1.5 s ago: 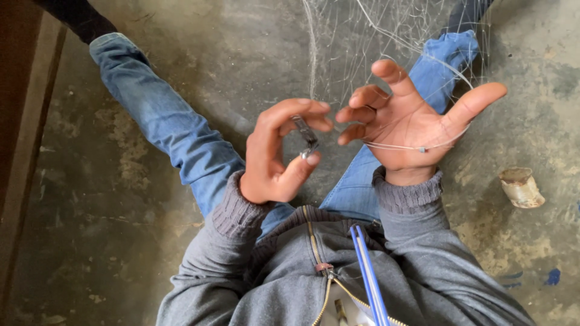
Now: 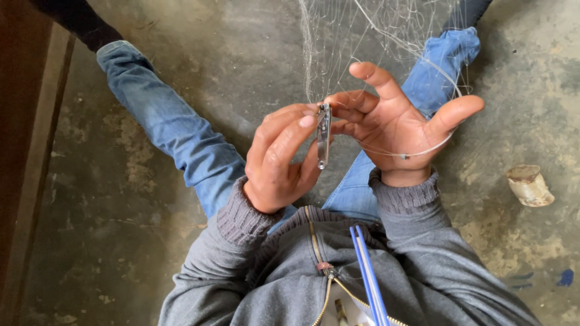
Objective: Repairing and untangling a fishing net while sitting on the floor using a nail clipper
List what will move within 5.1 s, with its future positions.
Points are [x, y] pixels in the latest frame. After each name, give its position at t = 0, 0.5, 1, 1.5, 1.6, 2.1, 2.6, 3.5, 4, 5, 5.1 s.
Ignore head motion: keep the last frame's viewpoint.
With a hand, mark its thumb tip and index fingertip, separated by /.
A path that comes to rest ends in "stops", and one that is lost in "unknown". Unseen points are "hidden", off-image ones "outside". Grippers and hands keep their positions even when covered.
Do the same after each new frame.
metal nail clipper: [324, 135] [318, 132] [317, 131] [317, 130] [316, 130] [314, 135] [297, 152] stops
clear fishing net with white cord: [381, 45] [379, 46] [379, 48] [378, 47] [378, 48] [377, 47] [361, 36] [312, 44] [311, 111] [322, 42] [327, 26]
left hand: [319, 139]/[309, 121] [312, 136]/[304, 118] [310, 134]/[303, 117] [309, 132]/[304, 119] [310, 131]/[305, 120] [312, 136]/[306, 131] [299, 156]/[300, 136] [214, 103]/[232, 120] [217, 162]/[236, 181] [237, 114]/[254, 116] [248, 109]/[263, 110]
right hand: [478, 109]/[357, 66] [469, 111]/[352, 70] [464, 117]/[350, 71] [460, 123]/[349, 72] [460, 122]/[349, 72] [462, 122]/[346, 73] [471, 62]/[367, 48] [453, 70]/[418, 52] [479, 96]/[454, 89] [438, 65]/[437, 68] [431, 66]/[433, 66]

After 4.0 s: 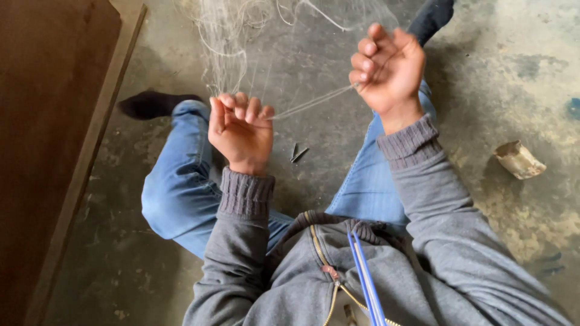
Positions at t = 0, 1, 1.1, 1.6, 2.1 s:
clear fishing net with white cord: [276, 53] [286, 27] [290, 21] outside outside
blue plastic netting needle: [366, 279] [366, 279] [366, 279] [366, 279] [337, 92]
left hand: [216, 98]/[229, 108] [234, 91]/[246, 90] [242, 92]/[253, 91] [257, 89]/[242, 71] [328, 21]/[331, 11]
right hand: [394, 34]/[374, 32] [368, 29]/[370, 33] [365, 33]/[368, 34] [357, 45]/[368, 41] [354, 46]/[365, 42]

